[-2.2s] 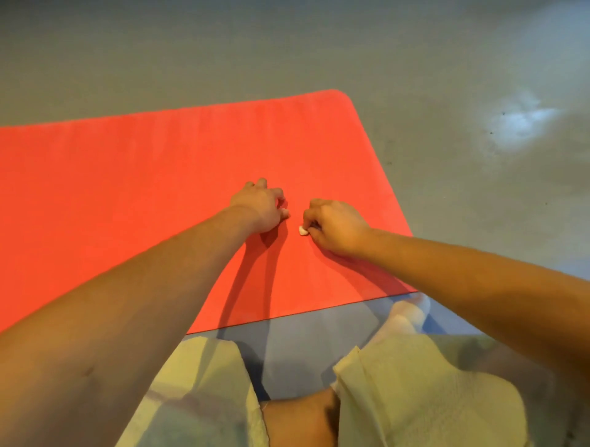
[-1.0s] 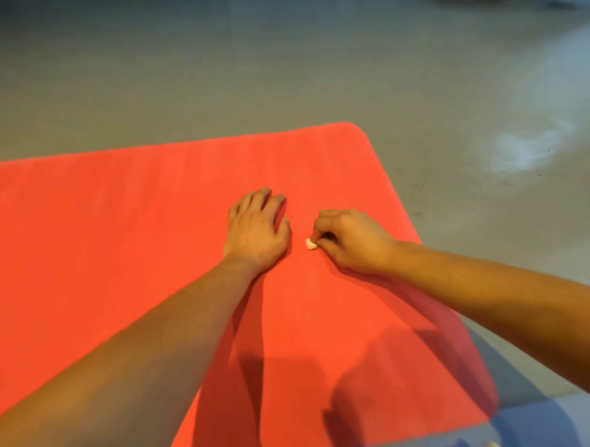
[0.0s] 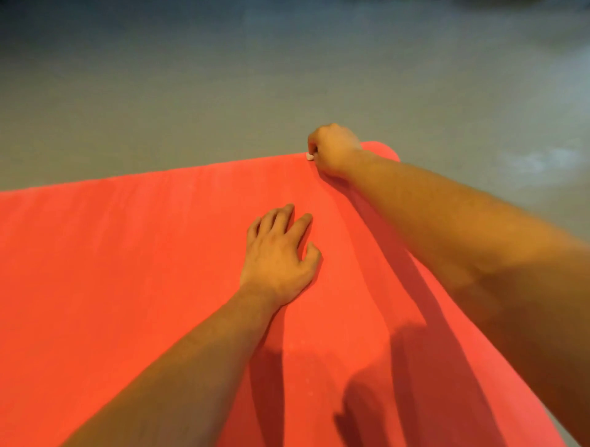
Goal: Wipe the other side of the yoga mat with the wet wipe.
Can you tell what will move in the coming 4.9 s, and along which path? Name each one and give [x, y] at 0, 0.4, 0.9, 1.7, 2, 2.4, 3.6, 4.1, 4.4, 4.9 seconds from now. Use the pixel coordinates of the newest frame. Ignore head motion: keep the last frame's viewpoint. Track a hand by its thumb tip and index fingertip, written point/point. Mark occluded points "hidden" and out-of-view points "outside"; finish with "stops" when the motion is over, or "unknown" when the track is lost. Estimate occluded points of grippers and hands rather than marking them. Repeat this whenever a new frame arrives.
small white wet wipe: [310, 157] [317, 189] [317, 175] [326, 237] [322, 222] [341, 311] outside outside outside outside
red yoga mat: [161, 300] [161, 300] [161, 300] [161, 300] [161, 300] [161, 300] [161, 300] [161, 300] [161, 300] [43, 336]
left hand: [311, 246]/[307, 217] [318, 245]/[313, 217] [318, 244]/[312, 217] [304, 246]/[302, 230] [304, 248]/[303, 234] [306, 249]/[303, 242] outside/[322, 359] outside/[323, 363] outside/[324, 378] outside
right hand: [318, 158]/[315, 158] [330, 189]/[324, 190] [324, 176]/[322, 177] [339, 239]/[334, 240] [335, 223]/[329, 224] [358, 317]/[354, 318] outside outside outside outside

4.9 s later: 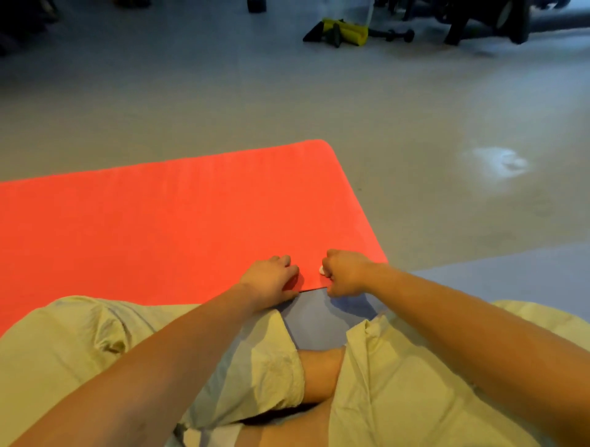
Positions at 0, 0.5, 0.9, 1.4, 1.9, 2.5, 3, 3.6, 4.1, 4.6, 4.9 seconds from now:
small white wet wipe: [323, 270] [307, 277] [295, 283] [279, 290] [279, 284] [276, 261] [269, 219] [270, 190] [269, 166] [270, 163] [269, 145]
red yoga mat: [143, 230] [131, 231] [116, 234] [163, 235] stops
left hand: [295, 294]/[290, 274] [262, 265]/[280, 252] [245, 293]/[244, 282] [268, 279]/[268, 239] [271, 247]/[272, 235] [259, 225]/[266, 214] [259, 223]/[263, 217] [260, 202]/[262, 193] [262, 185]/[265, 177] [276, 184]/[269, 172] [276, 182]/[269, 170]
right hand: [329, 287]/[331, 277] [325, 277]/[316, 263] [295, 284]/[286, 280] [288, 287]/[284, 290] [285, 283]/[286, 285] [284, 260]/[280, 262] [275, 220]/[273, 221] [275, 191]/[274, 193] [273, 165]/[273, 168] [275, 162]/[274, 165] [275, 146]/[272, 147]

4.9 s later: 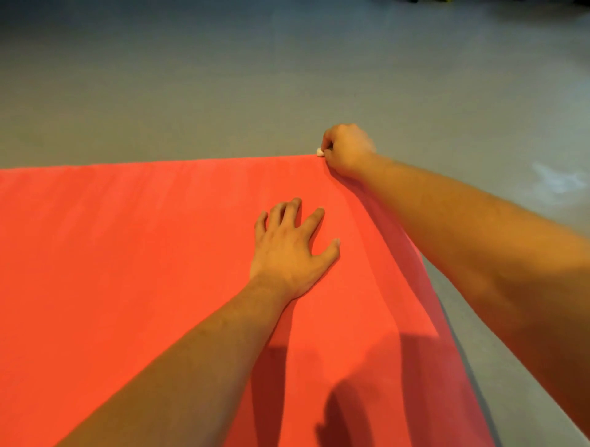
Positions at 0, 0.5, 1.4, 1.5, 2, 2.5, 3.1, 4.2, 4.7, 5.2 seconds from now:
small white wet wipe: [320, 152] [326, 156] [330, 198] [336, 229] [335, 227] [354, 366] outside outside outside outside
left hand: [336, 239]/[320, 208] [336, 240]/[320, 209] [313, 240]/[311, 222] [310, 241]/[310, 225] [320, 243]/[310, 233] [326, 313]/[312, 293] outside/[329, 368] outside/[363, 360] outside/[362, 321] [361, 419]/[352, 312]
right hand: [331, 156]/[325, 157] [339, 159]/[332, 160] [343, 200]/[337, 203] [350, 233]/[345, 234] [349, 229]/[342, 232] [375, 373]/[368, 375] outside outside outside outside

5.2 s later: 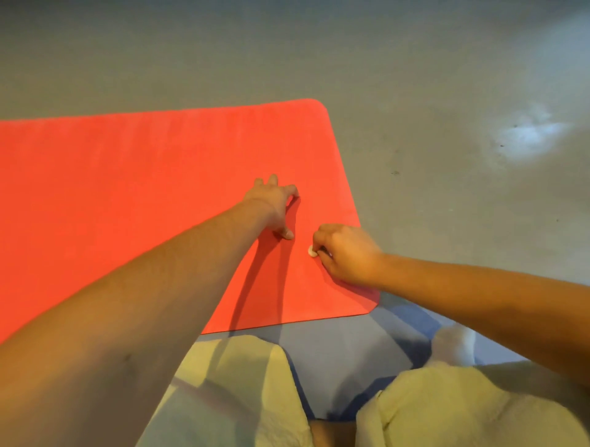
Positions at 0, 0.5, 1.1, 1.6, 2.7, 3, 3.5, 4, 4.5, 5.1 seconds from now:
small white wet wipe: [313, 252] [305, 200] [303, 171] [302, 168] [298, 107] [301, 112] [303, 127] [303, 130] [302, 137] [308, 179]
left hand: [296, 241]/[295, 194] [298, 225]/[295, 183] [294, 215]/[295, 167] [291, 196]/[291, 146] [307, 153]/[296, 136] [311, 155]/[297, 133] [308, 155]/[295, 137] [294, 152]/[288, 142] [293, 152]/[290, 147] [297, 163]/[296, 152]
right hand: [320, 253]/[319, 255] [313, 199]/[311, 201] [312, 172]/[308, 174] [308, 168]/[308, 171] [302, 109]/[302, 109] [307, 112]/[305, 114] [309, 127]/[308, 128] [310, 130]/[310, 132] [309, 136]/[308, 135] [316, 180]/[316, 182]

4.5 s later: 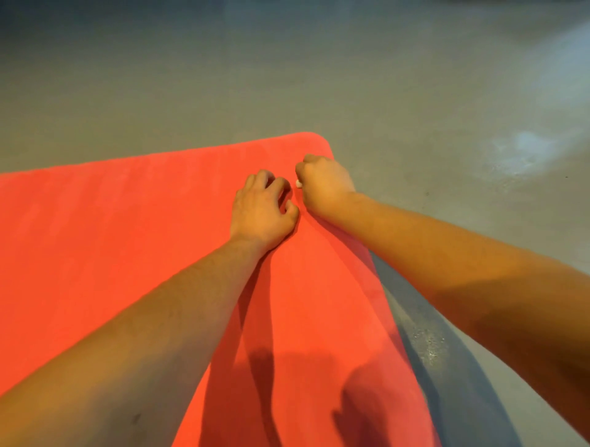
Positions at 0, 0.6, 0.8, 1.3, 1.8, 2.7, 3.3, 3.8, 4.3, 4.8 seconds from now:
small white wet wipe: [299, 183] [311, 247] [308, 239] [342, 389] outside [361, 399] [346, 318] [335, 278] [336, 272] [329, 238]
left hand: [288, 206]/[284, 197] [294, 221]/[292, 203] [299, 246]/[296, 233] [326, 346]/[311, 293] [333, 419]/[315, 319] [336, 383]/[336, 298] [333, 349]/[331, 261] [332, 346]/[321, 258] [327, 297]/[312, 211] [304, 216]/[314, 211]
right hand: [308, 182]/[307, 181] [322, 248]/[322, 251] [319, 239]/[315, 237] [357, 390]/[351, 390] outside [382, 399]/[374, 403] [364, 318]/[355, 323] [341, 280]/[342, 282] [349, 271]/[343, 274] [342, 239]/[338, 242]

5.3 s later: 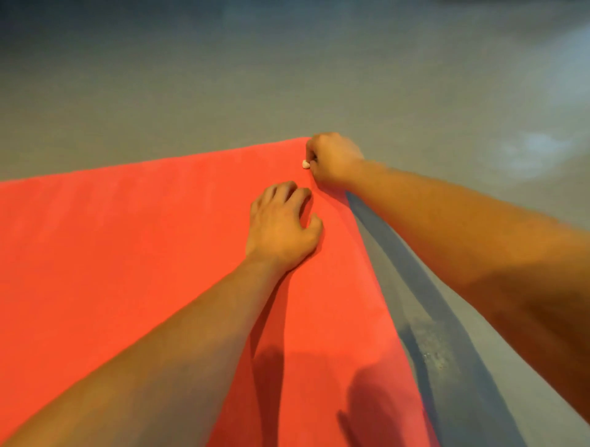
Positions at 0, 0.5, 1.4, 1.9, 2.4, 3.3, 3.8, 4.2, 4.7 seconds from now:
small white wet wipe: [306, 165] [310, 170] [312, 144] [320, 160] [330, 184] [326, 209] [361, 297] [340, 236] [370, 333]
left hand: [315, 219]/[309, 199] [338, 225]/[314, 192] [335, 219]/[314, 192] [331, 220]/[313, 194] [324, 218]/[309, 195] [314, 218]/[308, 210] [327, 240]/[314, 218] [343, 292]/[326, 251] [363, 378]/[332, 296]
right hand: [312, 165]/[312, 165] [322, 170]/[318, 173] [320, 143]/[319, 142] [328, 163]/[325, 164] [345, 186]/[339, 189] [334, 208]/[335, 210] [375, 304]/[372, 305] [350, 241]/[348, 241] [381, 337]/[380, 336]

